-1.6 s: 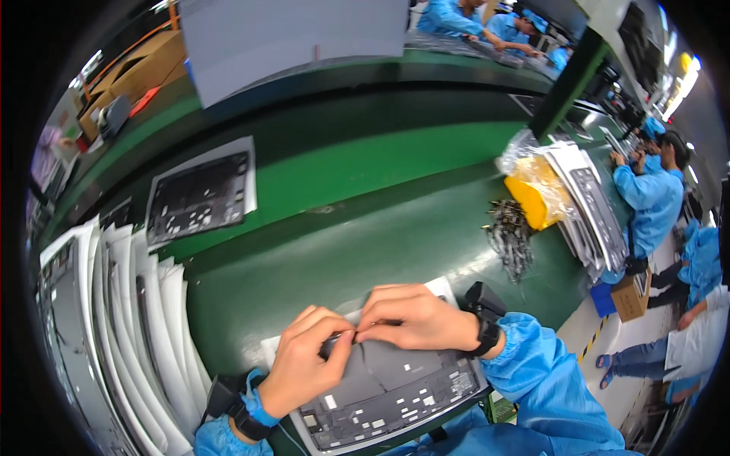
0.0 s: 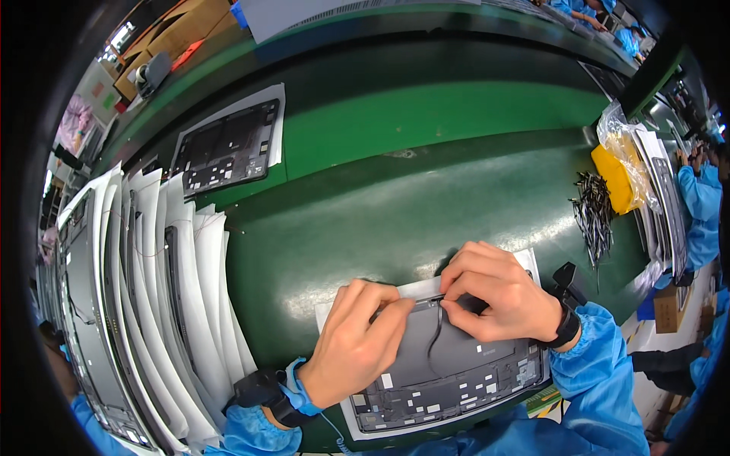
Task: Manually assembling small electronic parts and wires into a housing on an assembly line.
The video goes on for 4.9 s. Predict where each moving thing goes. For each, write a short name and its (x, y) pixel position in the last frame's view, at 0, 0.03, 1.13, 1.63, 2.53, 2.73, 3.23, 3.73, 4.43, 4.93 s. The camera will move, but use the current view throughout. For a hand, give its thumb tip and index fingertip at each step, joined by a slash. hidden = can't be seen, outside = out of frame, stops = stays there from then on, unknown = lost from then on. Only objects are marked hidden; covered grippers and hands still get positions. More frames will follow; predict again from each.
left hand: (398, 314)/(407, 306) (399, 314)/(407, 307) (406, 323)/(428, 303) (422, 310)/(423, 304) (419, 314)/(420, 306) (420, 312)/(422, 303) (423, 314)/(420, 308) (425, 315)/(423, 307) (423, 317)/(425, 309) (362, 391)/(352, 405)
right hand: (453, 303)/(460, 299) (453, 303)/(460, 298) (449, 295)/(453, 289) (450, 299)/(462, 291) (450, 304)/(462, 299) (451, 304)/(466, 297) (453, 307)/(465, 298) (450, 307)/(463, 298) (450, 305)/(464, 301) (455, 263)/(456, 261)

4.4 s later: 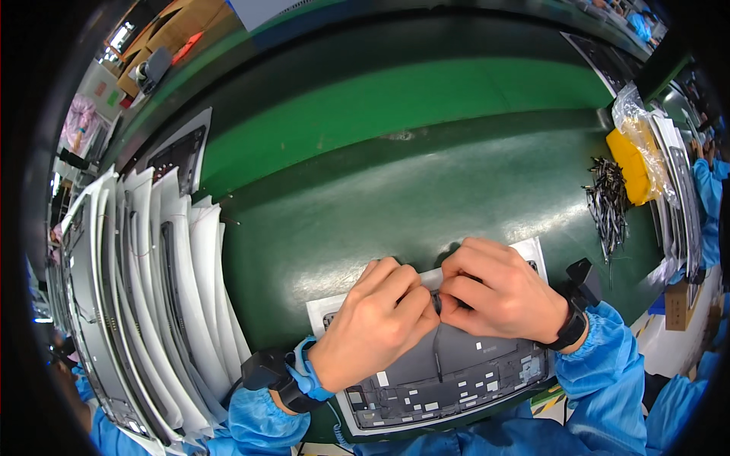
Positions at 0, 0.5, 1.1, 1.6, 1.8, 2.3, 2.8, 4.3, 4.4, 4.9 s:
gray tablet housing on white sheet: (439, 349) (434, 340) (381, 119) (353, 93) (343, 92) (304, 100) stops
gray tablet housing on white sheet: (598, 62) (598, 62) (598, 62) (598, 62) (598, 62) (598, 62) (598, 62) (343, 374) (334, 387) (335, 361)
thin black flex cable: (436, 340) (433, 329) (383, 96) hidden hidden hidden hidden hidden hidden hidden
left hand: (422, 308)/(422, 300) (357, 381)/(349, 394) (300, 104)/(299, 94) (287, 91)/(284, 85) (282, 81)/(281, 70) (635, 142)/(621, 136) (548, 34)/(540, 45) (343, 407)/(346, 392) (347, 431)/(344, 414) (359, 401)/(348, 362)
right hand: (450, 297)/(464, 294) (456, 253)/(457, 251) (542, 161)/(542, 159) (583, 195)/(574, 183) (576, 175)/(571, 165) (569, 156)/(567, 132) (589, 145)/(599, 133) (596, 141)/(595, 134) (602, 143)/(600, 137) (595, 138)/(594, 141)

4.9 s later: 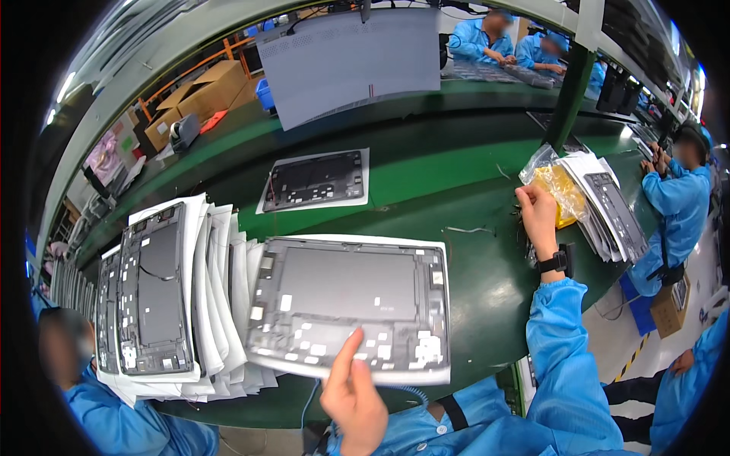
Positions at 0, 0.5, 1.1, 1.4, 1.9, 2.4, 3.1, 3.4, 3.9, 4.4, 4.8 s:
gray tablet housing on white sheet: (348, 308) (399, 336) stops
thin black flex cable: hidden hidden hidden hidden (397, 309) (383, 314) (389, 318) (389, 319) (396, 317) stops
left hand: (359, 363)/(352, 334) (412, 353)/(392, 324) (385, 415)/(387, 408) (360, 274)/(359, 267) (381, 299)/(380, 292) (380, 300)/(379, 293) (372, 296)/(377, 290) (372, 296)/(377, 291) (373, 307)/(385, 292) (373, 312)/(386, 295) (377, 298)/(381, 288)
right hand: (519, 189)/(522, 191) (475, 214)/(477, 213) (480, 211)/(480, 206) (428, 249)/(422, 243) (401, 290)/(395, 286) (396, 296)/(393, 290) (403, 290)/(404, 288) stops

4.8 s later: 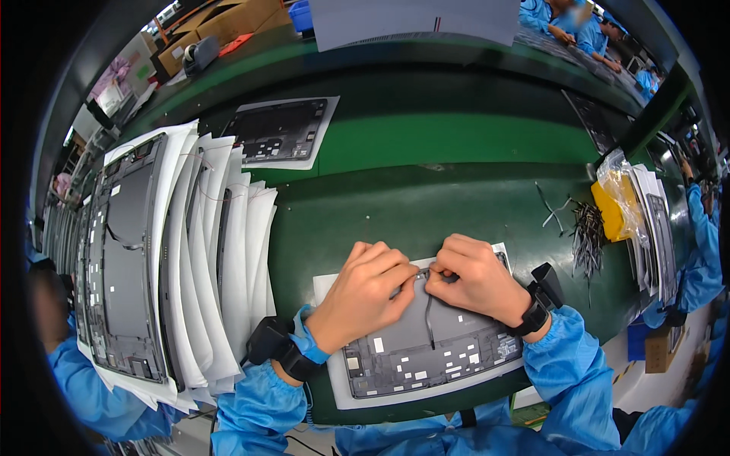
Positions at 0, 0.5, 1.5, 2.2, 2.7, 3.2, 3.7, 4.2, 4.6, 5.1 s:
gray tablet housing on white sheet: (424, 332) (424, 332) (424, 332) (424, 332) (424, 332) (424, 332) (424, 332) (424, 332) (420, 334) (422, 256)
thin black flex cable: (428, 310) (429, 310) (430, 312) (427, 312) (432, 310) (431, 312) (428, 311) (425, 311) (419, 315) (424, 231)
left hand: (408, 282)/(415, 271) (413, 286)/(412, 277) (415, 285)/(412, 282) (415, 283)/(409, 280) (415, 284)/(410, 280) (417, 286)/(409, 281) (417, 287)/(408, 281) (415, 283)/(409, 280) (347, 362)/(331, 375) (332, 228)/(319, 203)
right hand: (435, 274)/(444, 273) (437, 276)/(445, 273) (441, 277)/(450, 275) (442, 278)/(445, 272) (442, 278)/(451, 275) (441, 280)/(450, 275) (437, 281)/(450, 276) (441, 279)/(445, 275) (449, 253)/(450, 250) (524, 176)/(518, 178)

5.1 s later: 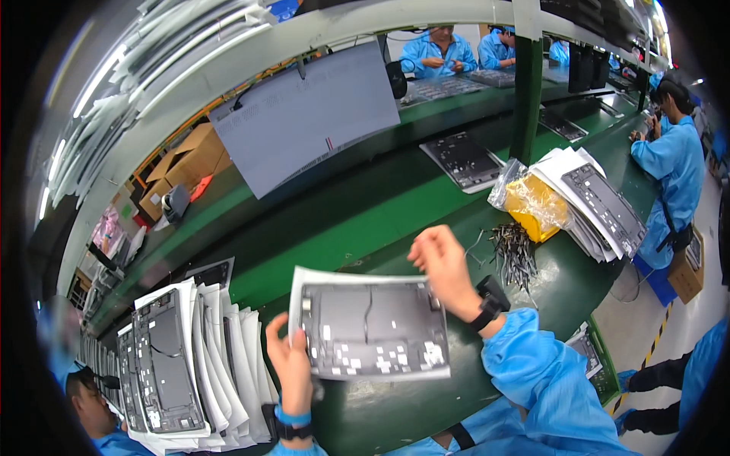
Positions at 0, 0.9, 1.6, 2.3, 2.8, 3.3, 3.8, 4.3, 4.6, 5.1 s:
gray tablet housing on white sheet: (372, 328) (307, 241) (297, 244) (275, 254) stops
gray tablet housing on white sheet: (464, 161) (464, 161) (464, 161) (464, 161) (464, 161) (439, 179) (411, 181) (345, 323) (371, 378) (377, 388)
left hand: (300, 327)/(288, 313) (258, 251)/(256, 248) (248, 252)/(243, 251) (445, 339)/(425, 347) (425, 236)/(414, 246) (419, 186)/(403, 188) (381, 182)/(370, 175) (370, 357)/(363, 343) (427, 429)/(397, 401) (365, 374)/(363, 365)
right hand: (419, 240)/(417, 243) (509, 244)/(499, 251) (491, 281)/(487, 294) (462, 290)/(460, 299) (481, 217)/(485, 223) (487, 268)/(491, 257) (487, 246)/(479, 248) (457, 244)/(454, 243) (424, 276)/(419, 267) (379, 361)/(375, 357)

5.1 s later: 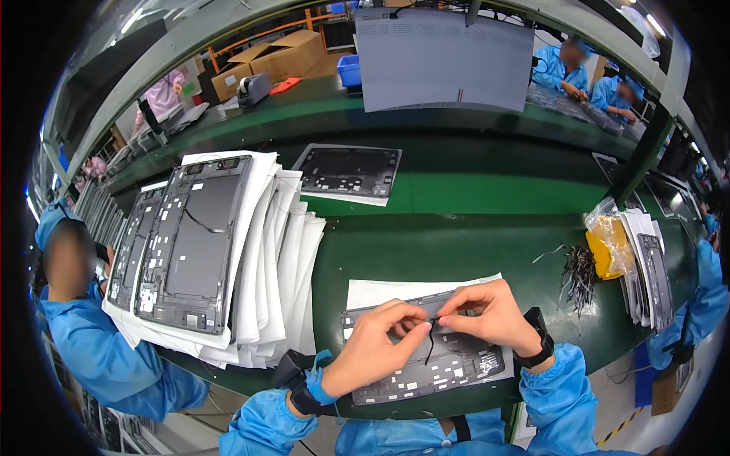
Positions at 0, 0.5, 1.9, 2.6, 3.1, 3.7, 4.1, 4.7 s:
thin black flex cable: (431, 340) (413, 327) (418, 319) (412, 333) stops
left hand: (423, 328)/(423, 318) (411, 305)/(409, 304) (415, 320)/(414, 311) (382, 289)/(381, 287) (390, 303)/(393, 297) (398, 320)/(408, 308) (398, 326)/(409, 309) (406, 311)/(403, 305)
right hand: (442, 320)/(439, 314) (420, 304)/(418, 299) (423, 315)/(420, 307) (429, 310)/(430, 307) (429, 308)/(433, 305) (428, 308)/(432, 302) (426, 308)/(429, 303) (421, 308)/(429, 306)

